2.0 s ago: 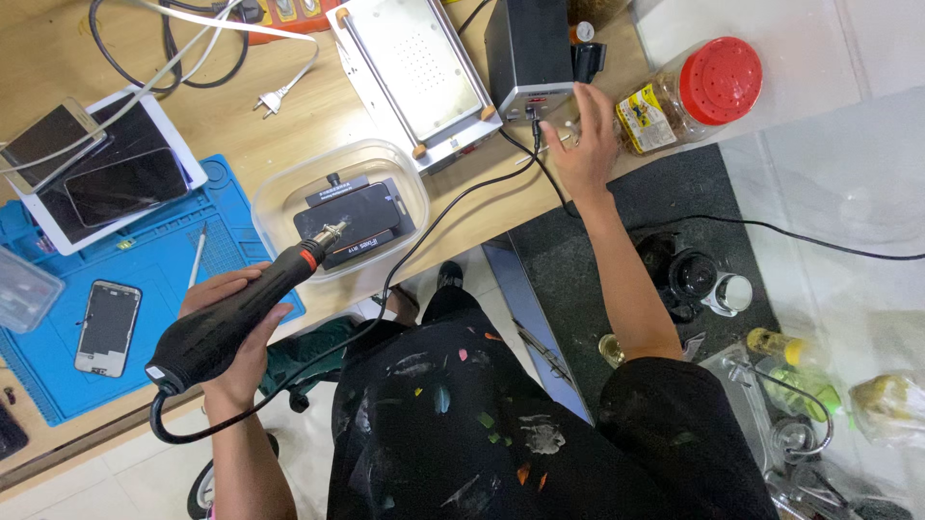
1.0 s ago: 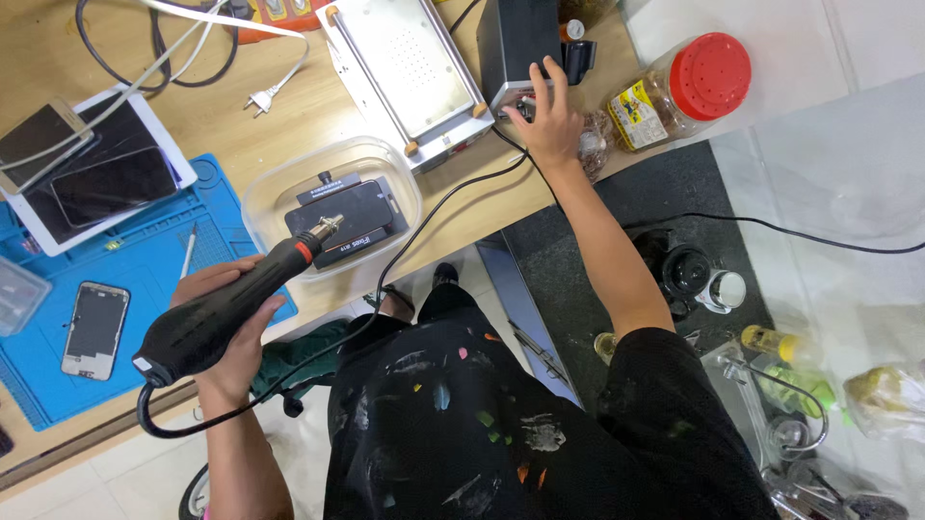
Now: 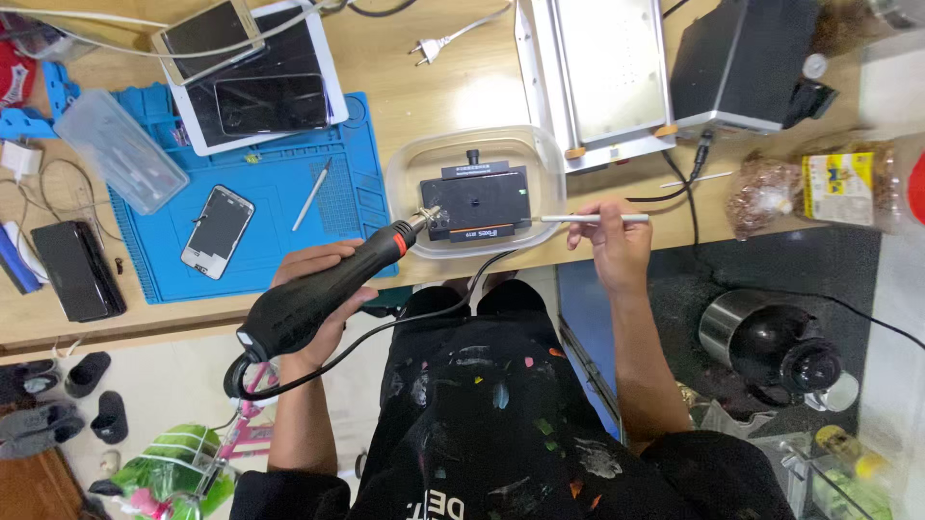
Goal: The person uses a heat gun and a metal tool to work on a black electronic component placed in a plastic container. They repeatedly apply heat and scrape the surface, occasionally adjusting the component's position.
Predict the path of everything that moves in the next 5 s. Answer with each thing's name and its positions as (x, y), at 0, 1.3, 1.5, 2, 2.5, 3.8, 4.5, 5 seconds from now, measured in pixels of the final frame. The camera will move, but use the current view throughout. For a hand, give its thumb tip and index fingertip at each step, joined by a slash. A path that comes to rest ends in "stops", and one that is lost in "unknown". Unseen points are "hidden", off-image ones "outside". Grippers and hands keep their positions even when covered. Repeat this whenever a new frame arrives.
black heat gun: (325, 292) (354, 290) (352, 294) (358, 292) (359, 289) (375, 284) stops
silver metal scraping knife: (590, 218) (569, 194) (569, 185) (574, 194) (582, 193) (575, 202) stops
left hand: (379, 292)/(340, 260) (410, 294)/(374, 256) (405, 297)/(369, 262) (406, 294)/(375, 263) (412, 294)/(376, 255) (425, 297)/(393, 248) stops
right hand: (609, 202)/(588, 212) (561, 190)/(603, 154) (561, 188)/(607, 149) (563, 192)/(612, 155) (570, 192)/(623, 167) (566, 202)/(616, 177) (557, 204)/(595, 182) (559, 197)/(596, 185)

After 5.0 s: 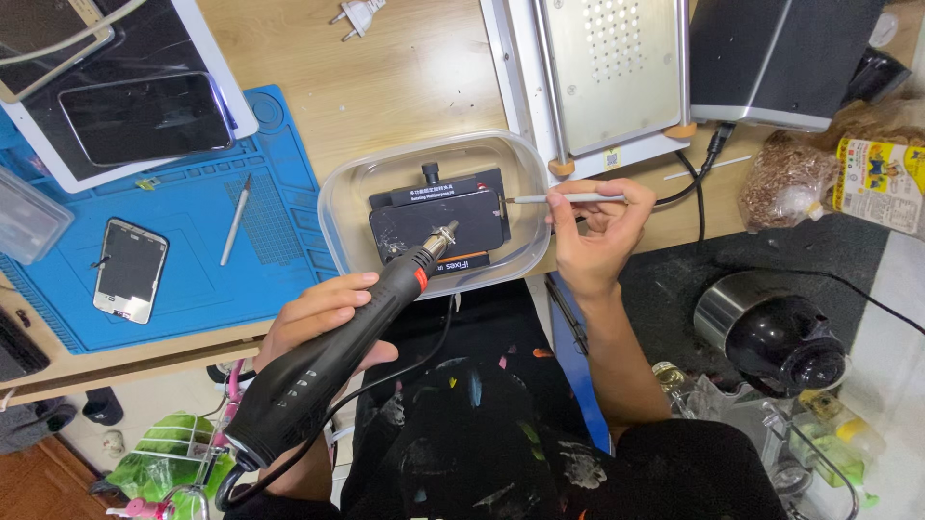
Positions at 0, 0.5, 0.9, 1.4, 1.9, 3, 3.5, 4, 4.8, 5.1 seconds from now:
black heat gun: (325, 364) (329, 363) (323, 363) (321, 362) (311, 373) (278, 407) (287, 403) (303, 401) (310, 394) (308, 394)
silver metal scraping knife: (568, 198) (555, 207) (560, 202) (565, 200) (570, 196) (508, 246) (511, 248) (517, 263) (500, 278) (517, 267)
left hand: (399, 352)/(352, 310) (407, 352)/(354, 307) (398, 350)/(347, 309) (394, 350)/(346, 308) (385, 360)/(333, 320) (353, 380)/(288, 352) (360, 381)/(298, 352) (377, 387)/(318, 347) stops
right hand: (553, 195)/(600, 186) (544, 202)/(583, 194) (550, 197)/(591, 192) (556, 192)/(596, 187) (571, 191)/(613, 182) (505, 245)/(533, 233) (505, 249)/(538, 222) (512, 259)/(537, 249) (498, 281)/(524, 282) (515, 270)/(557, 240)

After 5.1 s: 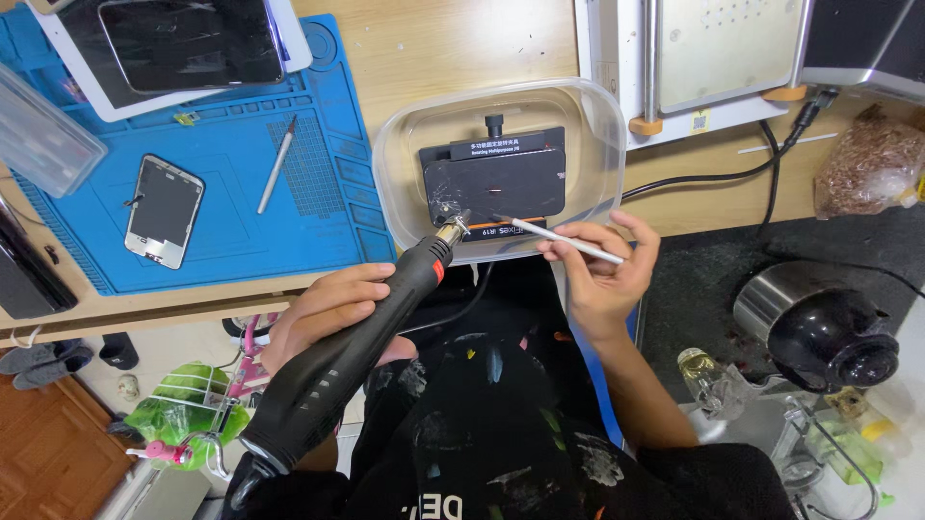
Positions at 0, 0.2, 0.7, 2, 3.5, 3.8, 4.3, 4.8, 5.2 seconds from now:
black heat gun: (350, 357) (347, 356) (353, 352) (371, 339) (371, 351) (357, 347) (356, 355) (357, 338) (363, 324)
silver metal scraping knife: (564, 240) (567, 238) (559, 250) (547, 271) (606, 209) (605, 204) (619, 185) (625, 174) (637, 179)
left hand: (420, 350)/(366, 302) (418, 348)/(366, 300) (420, 346)/(372, 296) (439, 346)/(397, 290) (441, 346)/(393, 295) (436, 339)/(384, 300) (423, 343)/(362, 323) (421, 326)/(365, 310) (420, 318)/(377, 298)
right hand: (562, 243)/(613, 213) (568, 238)/(625, 210) (552, 249)/(603, 229) (536, 268)/(580, 275) (607, 201)/(679, 170) (602, 197)/(656, 164) (612, 180)/(665, 138) (615, 172)/(672, 134) (633, 178)/(700, 135)

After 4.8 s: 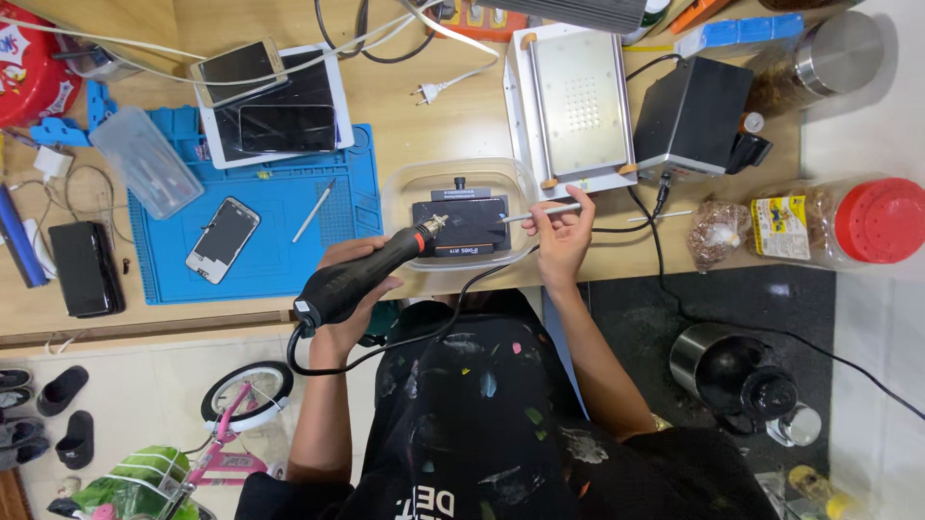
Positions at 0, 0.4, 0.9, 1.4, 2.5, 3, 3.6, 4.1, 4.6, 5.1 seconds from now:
silver metal scraping knife: (542, 212) (550, 215) (545, 215) (545, 214) (552, 210) (545, 211) (528, 221) (498, 235) (488, 234) (514, 233)
left hand: (402, 280)/(368, 250) (402, 277)/(376, 247) (404, 277)/(379, 249) (411, 282)/(384, 254) (413, 273)/(385, 243) (417, 284)/(389, 247) (412, 281)/(383, 245) (407, 281)/(375, 248) (397, 280)/(363, 248) (399, 283)/(363, 249)
right hand: (536, 210)/(566, 187) (547, 214)/(581, 187) (548, 212)/(577, 186) (546, 211)/(576, 184) (549, 208)/(581, 184) (544, 212)/(578, 184) (527, 223)/(551, 205) (499, 243)/(516, 225) (487, 235)/(487, 220) (501, 226)/(503, 215)

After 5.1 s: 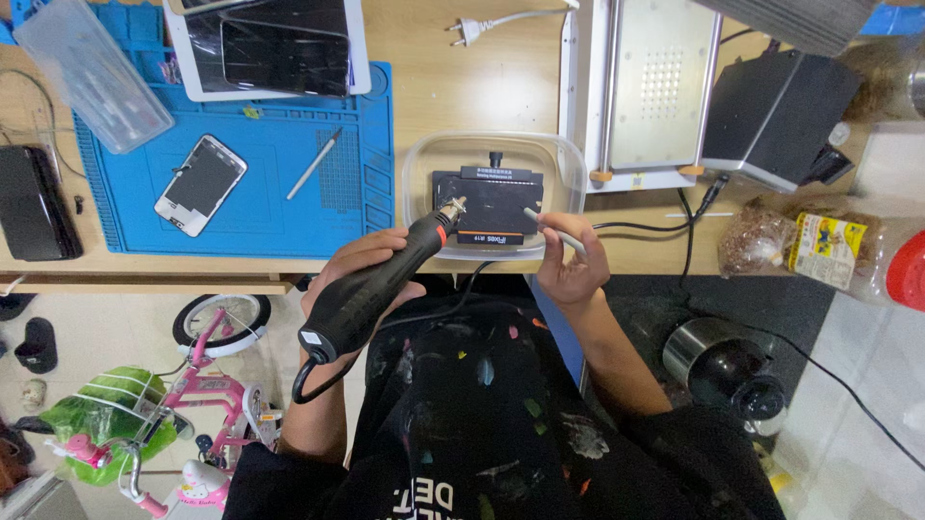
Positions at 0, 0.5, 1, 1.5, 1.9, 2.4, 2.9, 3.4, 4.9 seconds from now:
silver metal scraping knife: (555, 230) (557, 242) (577, 261) (596, 224) (567, 238) (541, 254) (536, 240) (561, 251) (524, 233)
right hand: (539, 218)/(546, 209) (540, 226)/(540, 217) (565, 251)/(587, 247) (596, 238)/(598, 189) (545, 234)/(543, 224) (530, 241)/(543, 239) (519, 227)/(525, 220) (549, 249)/(567, 245) (523, 227)/(526, 218)

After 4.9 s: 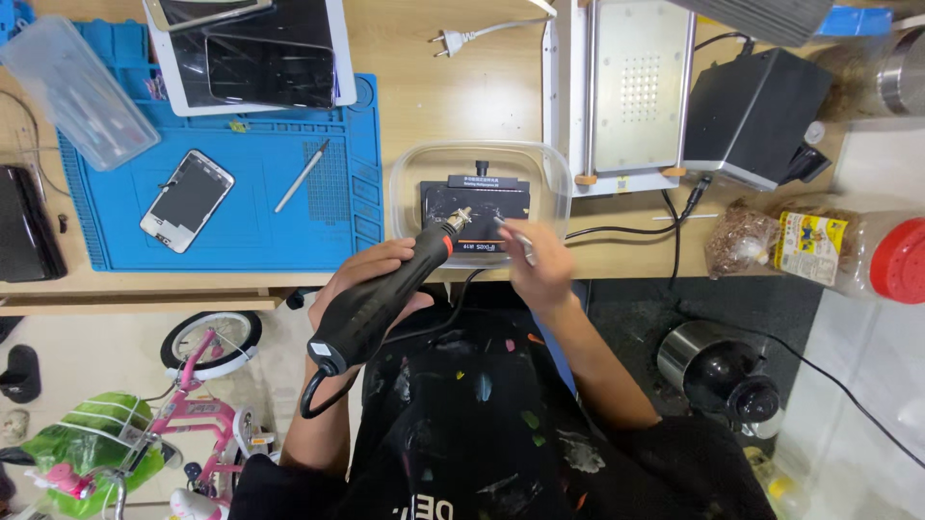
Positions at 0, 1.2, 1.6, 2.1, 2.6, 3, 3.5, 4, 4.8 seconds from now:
black heat gun: (379, 299) (397, 299) stops
silver metal scraping knife: (517, 235) (553, 239) (543, 232) (552, 228) (586, 233) (564, 210) (558, 203) (556, 208) (550, 216)
left hand: (434, 294)/(401, 257) (445, 301)/(416, 262) stops
right hand: (516, 229)/(519, 221) (548, 239)/(553, 213) (541, 236)/(542, 221) (562, 237)/(562, 215) (594, 233)/(619, 196) (574, 207)/(605, 178) (563, 202)/(589, 172) (560, 205)/(579, 182) (557, 216)/(558, 211)

